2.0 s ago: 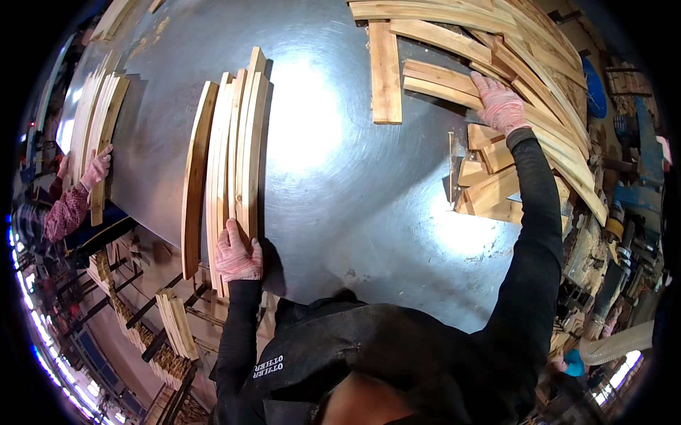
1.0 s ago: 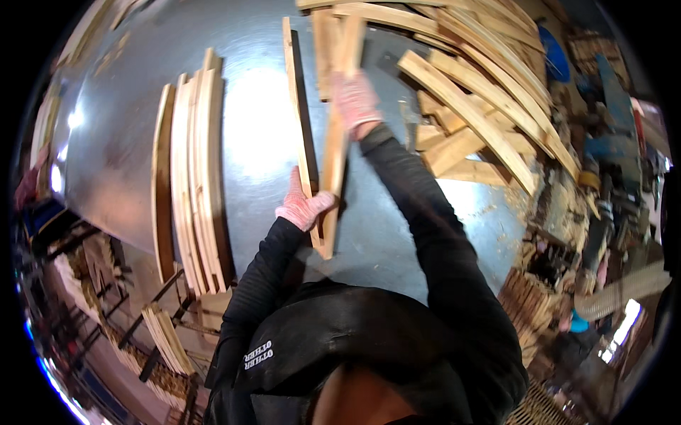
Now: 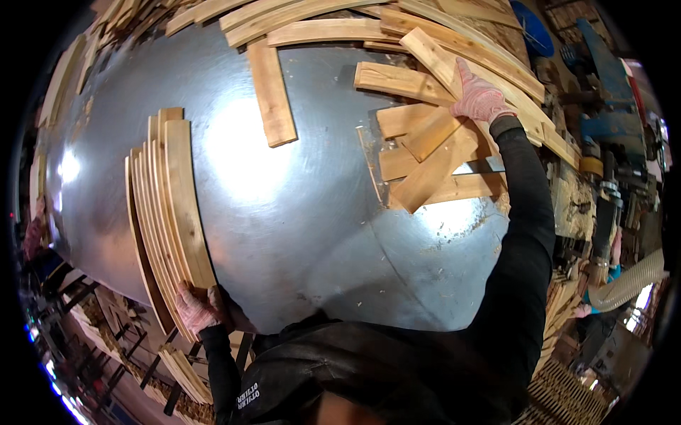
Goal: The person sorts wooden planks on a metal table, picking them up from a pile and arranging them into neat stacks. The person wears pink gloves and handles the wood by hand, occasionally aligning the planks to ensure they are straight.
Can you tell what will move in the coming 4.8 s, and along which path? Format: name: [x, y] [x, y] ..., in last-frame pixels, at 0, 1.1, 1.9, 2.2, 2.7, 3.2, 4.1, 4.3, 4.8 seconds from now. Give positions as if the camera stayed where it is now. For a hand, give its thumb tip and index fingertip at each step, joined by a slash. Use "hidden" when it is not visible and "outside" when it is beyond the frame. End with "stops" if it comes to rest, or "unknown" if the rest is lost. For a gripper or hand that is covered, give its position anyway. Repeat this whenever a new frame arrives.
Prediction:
dark-faced curved wooden plank: [138, 250] [138, 250] [148, 235] [149, 228] [159, 212] [124, 240] [114, 235] stops
bundle of curved wooden planks: [162, 228] [162, 228] [162, 228] [162, 228] [162, 228] [162, 228] [185, 266] [172, 267] [175, 238]
pale curved wooden plank: [186, 212] [201, 240] [201, 240] [201, 240] hidden hidden hidden hidden hidden
broad pale wooden plank: [479, 93] [289, 206] [234, 246] [240, 238] [245, 248] [138, 241] [122, 236] stops
knotty wooden plank: hidden [257, 203] [193, 248] [193, 248] [193, 248] [196, 254] [202, 267] [234, 245] [261, 267]
light wooden plank: hidden hidden hidden hidden hidden hidden [199, 265] [228, 241] [233, 251]
left hand: [208, 291]/[177, 280] [274, 242]/[246, 220] [168, 285]/[158, 283] [172, 278]/[170, 273] [174, 273]/[171, 268] [132, 271]/[128, 263] [231, 345]/[208, 336] [241, 317]/[210, 298] [238, 304]/[223, 291]
right hand: [454, 109]/[462, 60] [269, 140]/[288, 142] [222, 194]/[222, 199] [234, 208]/[238, 195] [243, 234]/[244, 224] [130, 197]/[127, 185] [182, 133]/[194, 101] [194, 176]/[200, 145] [251, 235]/[277, 205]

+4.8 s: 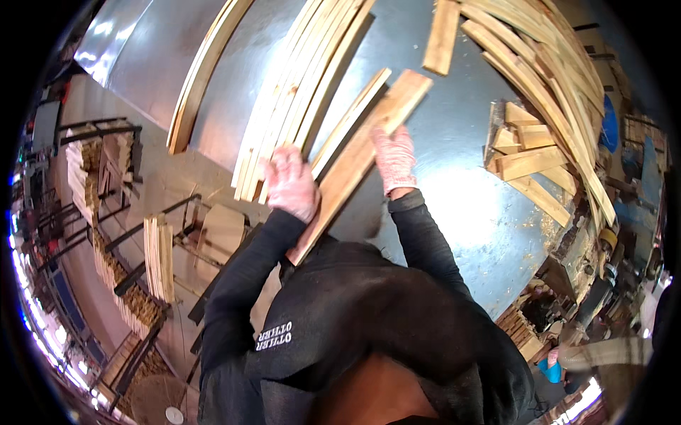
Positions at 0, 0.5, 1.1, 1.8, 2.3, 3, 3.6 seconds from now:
knotty wooden plank: [360, 159] [471, 126] [414, 140] [369, 126] [369, 124] [257, 57] [207, 34]
light wooden plank: [343, 130] [422, 120] [405, 124] [355, 113] [350, 123] hidden hidden
reddish wooden plank: hidden [557, 118] [532, 92] [439, 105] [402, 122] hidden hidden
smooth wooden plank: hidden hidden [526, 98] [419, 123] [420, 121] [410, 107] [393, 110]
left hand: [311, 184]/[302, 164] [413, 155]/[428, 143] [405, 168]/[386, 125] [362, 147]/[338, 108] [368, 132]/[342, 97] [249, 52]/[239, 38] [210, 49]/[197, 49]
right hand: [376, 124]/[403, 117] [480, 96]/[494, 94] [534, 125]/[556, 96] [417, 123]/[419, 120] [388, 128]/[409, 111] [377, 148]/[414, 120] [375, 149]/[392, 120]

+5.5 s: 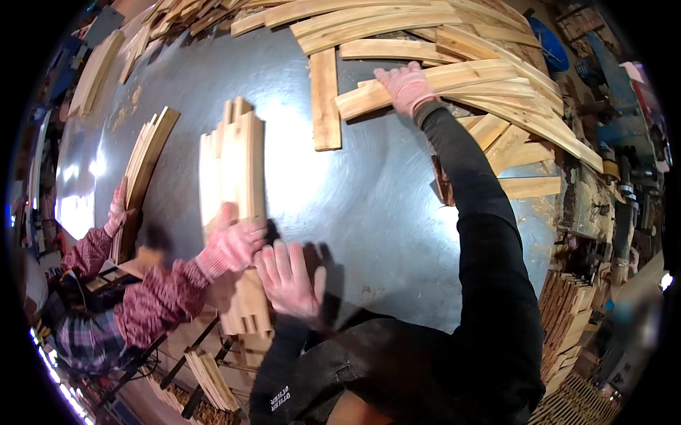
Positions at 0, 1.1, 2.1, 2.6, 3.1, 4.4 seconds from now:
bunch of pale wooden planks: [431, 83] [281, 207] [245, 249] [223, 226] [218, 229] [179, 206]
pair of curved wooden planks: hidden [445, 126] [364, 219] [269, 211] [256, 205] [193, 204]
left hand: [316, 274]/[294, 249] [298, 267]/[297, 257] [260, 267]/[263, 260] [252, 254]/[261, 238] [242, 250]/[252, 234] [209, 266]/[174, 245]
right hand: [395, 90]/[381, 74] [451, 138]/[452, 129] [365, 271]/[389, 234] [270, 237]/[271, 231] [249, 246]/[261, 214] [433, 159]/[471, 154]

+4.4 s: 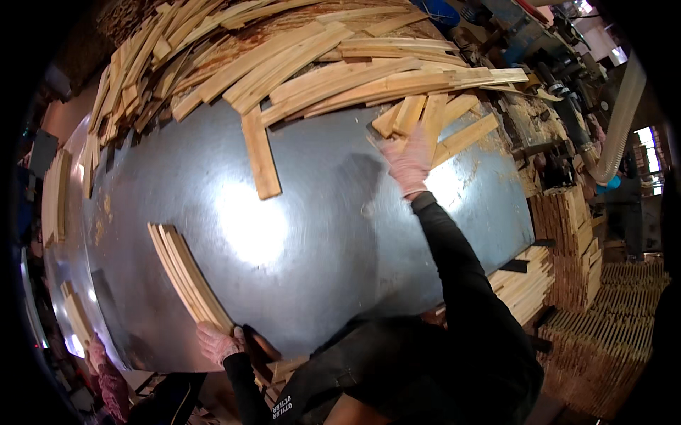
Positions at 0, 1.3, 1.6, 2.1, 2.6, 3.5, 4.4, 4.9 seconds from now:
bunch of pale wooden planks: [191, 282] [197, 305] stops
pair of curved wooden planks: [202, 276] [209, 300] [209, 300] [209, 300] [209, 300] [209, 300] hidden hidden
golden wooden plank: hidden [286, 243] [286, 254] [258, 281] [244, 283] [220, 298] [201, 304] [201, 304]
knotted pale wooden plank: hidden [316, 206] [301, 200] [288, 226] [253, 269] [228, 285] [210, 292] [210, 292]
pinkish wooden plank: hidden [280, 262] [280, 262] [280, 262] [280, 262] [280, 262] [291, 253] [294, 238]
left hand: [238, 327]/[199, 320] [303, 284]/[304, 269] [298, 275]/[291, 264] [282, 290]/[275, 284] [261, 292]/[247, 288] [224, 319]/[200, 326] [323, 301]/[306, 281] [341, 307]/[300, 287]
right hand: [383, 151]/[410, 132] [405, 206]/[414, 189] [325, 281]/[331, 240] [294, 323]/[288, 295] [284, 312]/[290, 275] [265, 327]/[269, 309] [298, 245]/[288, 235] [296, 215]/[261, 225]

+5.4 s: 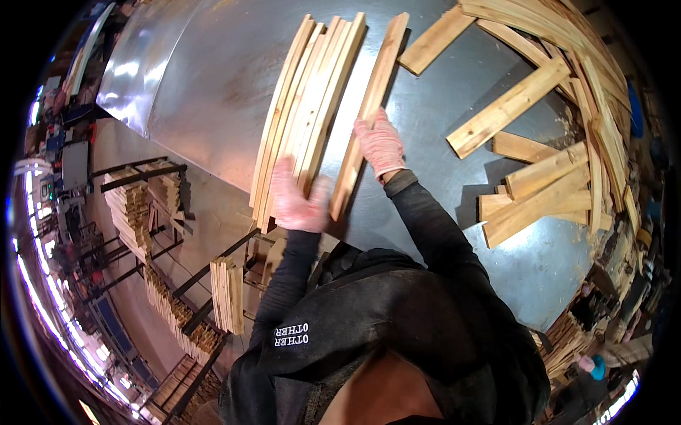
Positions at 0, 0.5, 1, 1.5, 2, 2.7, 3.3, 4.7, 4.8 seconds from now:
knotted pale wooden plank: [329, 106] [319, 119] hidden hidden hidden hidden hidden hidden hidden
pinkish wooden plank: [368, 112] [330, 112] [331, 104] [331, 104] [331, 104] [331, 104] hidden hidden hidden
yellow knotty wooden plank: [511, 106] [511, 106] [511, 106] [493, 133] [449, 131] [399, 144] [351, 113] hidden hidden
flat tan wooden plank: [436, 39] [436, 39] [436, 39] [436, 29] [467, 83] [392, 134] [341, 116] hidden hidden
wide golden wooden plank: [537, 206] [537, 206] [537, 206] [537, 206] [537, 206] [530, 222] [413, 140] [479, 195] [457, 192]
left hand: [322, 181]/[281, 162] [268, 162]/[263, 160] [332, 164]/[294, 132] [427, 70]/[410, 39] [420, 183]/[423, 175] [382, 203]/[377, 187] [353, 184]/[320, 161] [446, 231]/[444, 214] [424, 238]/[422, 215]
right hand: [352, 122]/[375, 110] [315, 134]/[346, 114] [425, 103]/[470, 92] [494, 182]/[475, 162] [426, 171]/[446, 151] [510, 224]/[527, 215] [400, 154]/[415, 147] [546, 165]/[562, 157] [556, 137]/[581, 122]

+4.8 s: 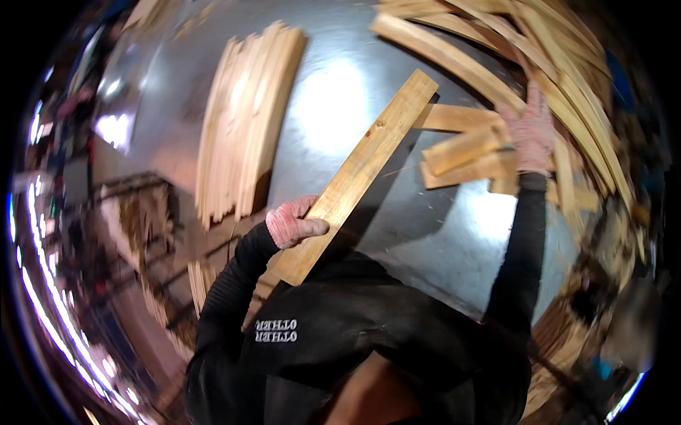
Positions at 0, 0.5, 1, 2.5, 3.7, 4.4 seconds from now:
wide golden wooden plank: [359, 175] [275, 114] hidden hidden hidden hidden
long curved wooden plank: [458, 64] [420, 105] [338, 101] [254, 151] hidden hidden
slim tan wooden plank: hidden hidden hidden hidden [486, 155] [343, 102]
left hand: [325, 224]/[333, 203] [281, 165]/[242, 140] [309, 168]/[304, 164] [203, 239]/[217, 208] [301, 173]/[303, 158] [315, 164]/[293, 146]
right hand: [502, 108]/[533, 87] [498, 118]/[496, 86] [511, 52]/[528, 28] [304, 81]/[282, 43] [446, 160]/[493, 171] [486, 50]/[493, 13]

